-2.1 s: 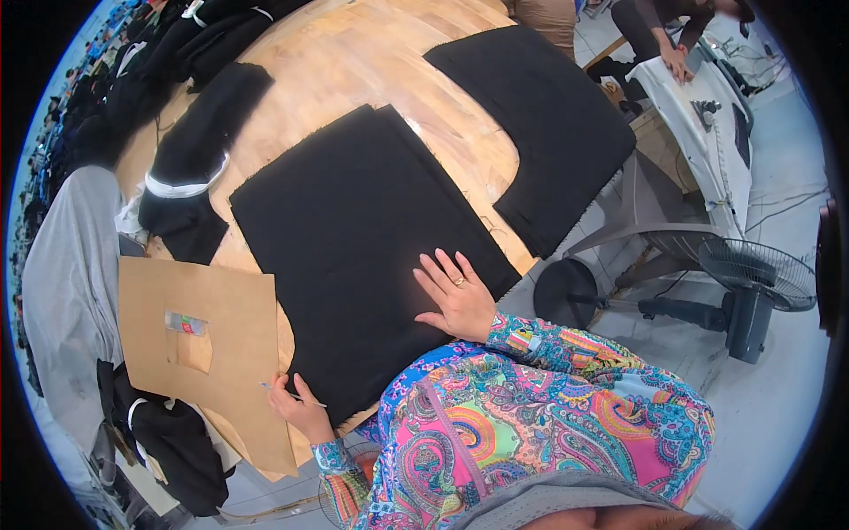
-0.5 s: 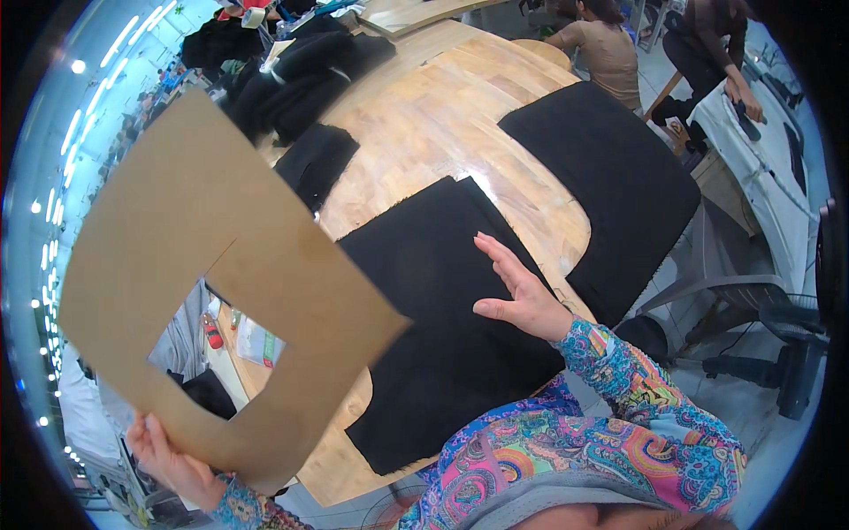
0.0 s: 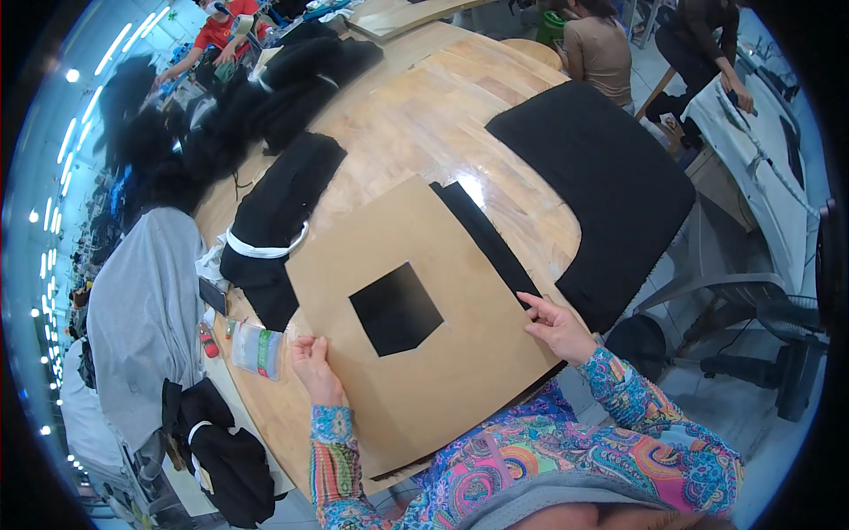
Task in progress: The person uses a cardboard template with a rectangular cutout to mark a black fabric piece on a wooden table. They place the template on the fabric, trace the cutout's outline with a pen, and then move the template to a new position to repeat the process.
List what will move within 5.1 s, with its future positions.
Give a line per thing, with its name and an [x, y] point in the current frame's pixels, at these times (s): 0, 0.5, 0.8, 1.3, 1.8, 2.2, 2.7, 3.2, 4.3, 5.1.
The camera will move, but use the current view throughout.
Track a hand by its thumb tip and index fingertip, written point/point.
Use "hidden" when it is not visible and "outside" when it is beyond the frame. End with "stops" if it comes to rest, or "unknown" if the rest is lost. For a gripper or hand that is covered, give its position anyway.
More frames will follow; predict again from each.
brown cardboard template with cutout: [438, 347] [441, 342] [444, 339] [445, 337] [445, 335] [446, 333] stops
thin marking pen with blue tip: hidden hidden [374, 283] [433, 221] [433, 223] [431, 226] [423, 223] [424, 225] [430, 224] [433, 225]
left hand: [320, 340]/[311, 341] [338, 333]/[330, 331] [376, 261]/[370, 253] [438, 210]/[434, 205] [435, 208]/[432, 204] [431, 211]/[430, 208] [430, 208]/[427, 204] [430, 208]/[428, 204] [433, 208]/[431, 205] [437, 209]/[433, 204]
right hand: [525, 330]/[515, 295] [530, 329]/[520, 300] [529, 329]/[520, 301] [527, 329]/[518, 303] [526, 328]/[517, 300] [541, 352]/[541, 334] [546, 362]/[553, 351] [545, 361]/[554, 350] [551, 358]/[550, 352] [470, 343]/[473, 296]

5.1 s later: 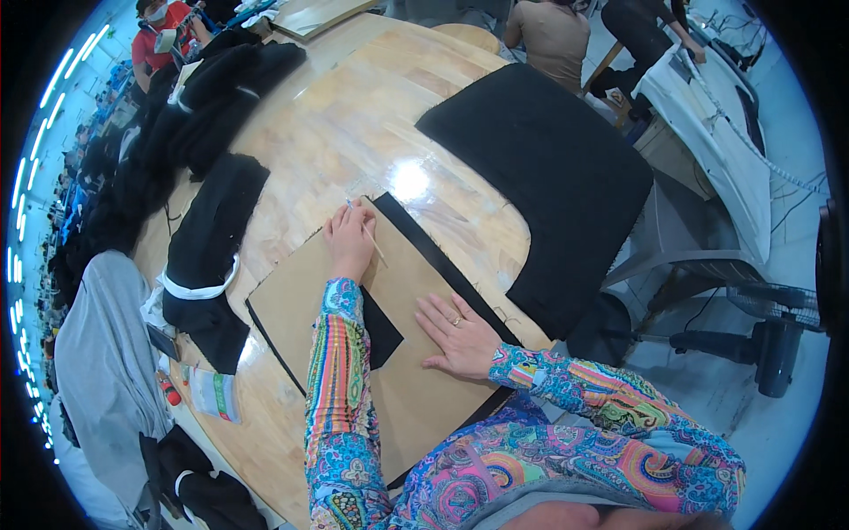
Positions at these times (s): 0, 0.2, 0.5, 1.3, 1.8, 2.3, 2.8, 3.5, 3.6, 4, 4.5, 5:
thin marking pen with blue tip: [370, 238] [366, 234] [375, 236] [479, 481] [454, 503] [285, 318] [337, 294] [343, 295] [333, 297] [342, 293] [341, 294] [295, 336]
left hand: [373, 221]/[367, 215] [374, 222]/[365, 213] [377, 221]/[369, 211] [496, 521]/[487, 506] outside/[455, 523] [292, 308]/[316, 297] [355, 285]/[354, 282] [358, 287]/[355, 283] [354, 287]/[353, 284] [359, 286]/[358, 283] [357, 288]/[356, 285] [306, 322]/[307, 318]
right hand: [424, 364]/[421, 313] [424, 363]/[422, 313] [432, 326]/[408, 297] [443, 323]/[388, 263] stops

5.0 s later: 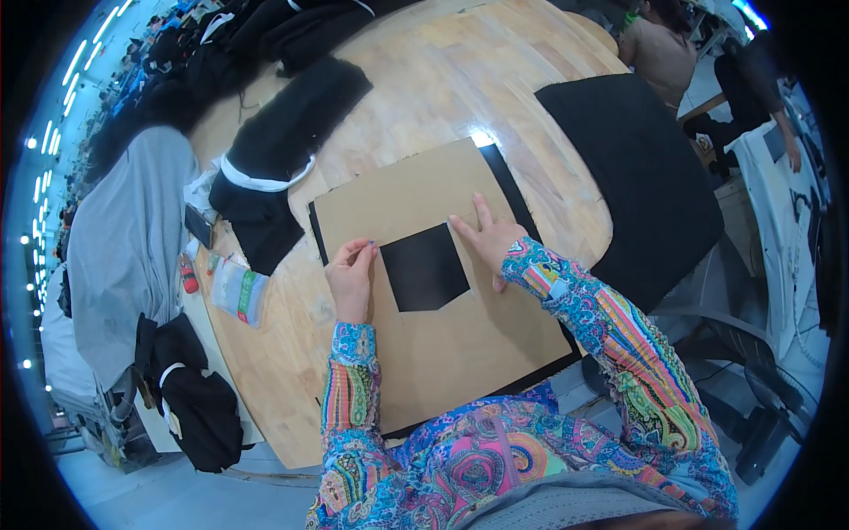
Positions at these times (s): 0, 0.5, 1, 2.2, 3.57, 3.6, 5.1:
thin marking pen with blue tip: [350, 256] [348, 257] [351, 257] [349, 256] [351, 262] [351, 261] [386, 319]
left hand: [367, 245]/[368, 242] [371, 248]/[370, 246] [372, 249]/[370, 247] [373, 248]/[371, 247] [370, 253]/[367, 252] [370, 252]/[368, 250] [411, 312]/[410, 309]

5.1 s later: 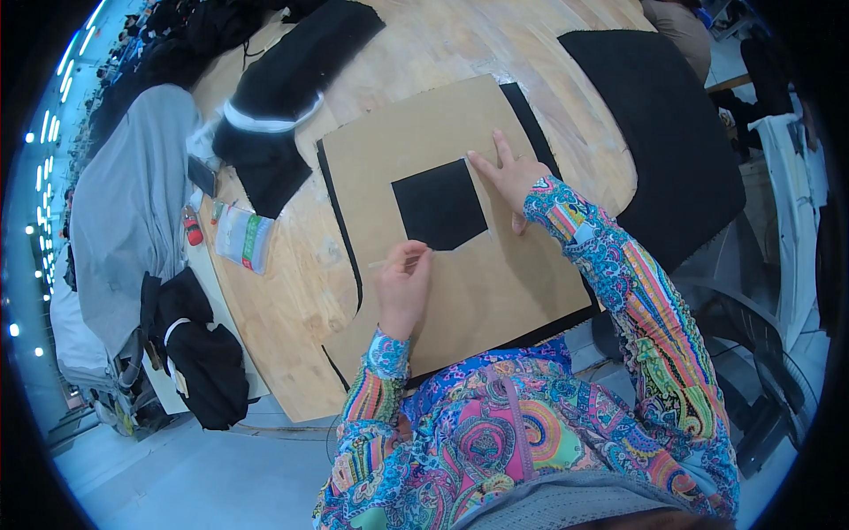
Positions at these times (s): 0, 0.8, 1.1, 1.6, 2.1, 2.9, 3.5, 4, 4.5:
thin marking pen with blue tip: [398, 260] [419, 259] [391, 263] [442, 251] [463, 244] [434, 260] [413, 256] [460, 245] [456, 249]
left hand: [425, 253]/[424, 250] [433, 256]/[431, 253] [404, 254]/[401, 252] [456, 243]/[455, 240] [479, 236]/[477, 232] [446, 256]/[445, 253] [439, 247]/[438, 241] [473, 239]/[473, 236] [467, 243]/[467, 240]

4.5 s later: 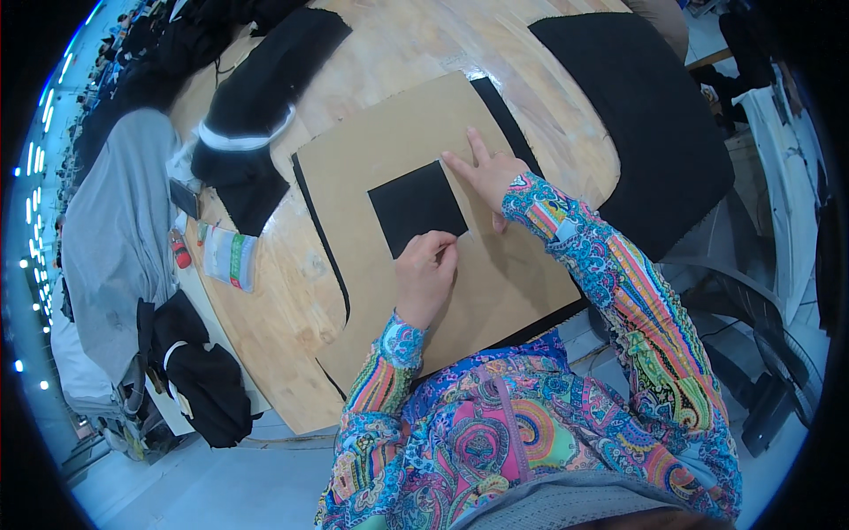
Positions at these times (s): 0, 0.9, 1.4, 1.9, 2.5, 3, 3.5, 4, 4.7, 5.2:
thin marking pen with blue tip: [439, 252] [399, 185] [414, 178] [426, 207] [417, 179] [444, 225] [415, 183] [435, 206] [445, 232] [446, 237]
left hand: [450, 245]/[449, 242] [422, 169]/[420, 165] [429, 167]/[426, 166] [439, 193]/[436, 191] [432, 168]/[429, 167] [453, 217]/[451, 213] [431, 173]/[427, 171] [447, 200]/[444, 199] [456, 225]/[453, 221] [458, 231]/[456, 229]

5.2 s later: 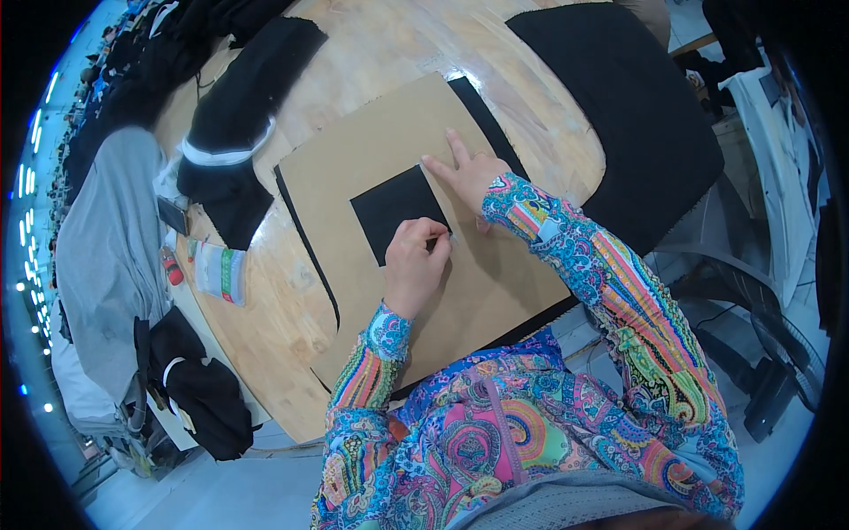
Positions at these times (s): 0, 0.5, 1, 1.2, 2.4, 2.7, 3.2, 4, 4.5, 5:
brown cardboard template with cutout: [454, 256] [454, 256] [454, 256] [454, 256] [429, 278] [348, 290] [254, 321] [257, 332] stops
thin marking pen with blue tip: [431, 241] [404, 188] [413, 204] [432, 235] [314, 304] [268, 342] [212, 393] [398, 351] [352, 351] [282, 332]
black fabric piece: [397, 203] [397, 203] [397, 203] [397, 203] [397, 203] [397, 203] [397, 203] [420, 237] [424, 237] [427, 224]
left hand: [443, 235]/[440, 233] [417, 181]/[413, 180] [426, 197]/[423, 195] [440, 228]/[438, 227] [323, 280]/[314, 277] [272, 316]/[261, 322] [219, 375]/[212, 375] [406, 375]/[403, 372] [378, 350]/[365, 352] [310, 352]/[303, 351]
right hand: [495, 227]/[426, 160] [495, 228]/[425, 160] [494, 227]/[424, 160] [494, 227]/[425, 159] [537, 234]/[529, 203] [516, 231]/[504, 195] [505, 330]/[495, 316] [493, 313]/[489, 305] [475, 329]/[463, 300] [576, 211]/[559, 209]

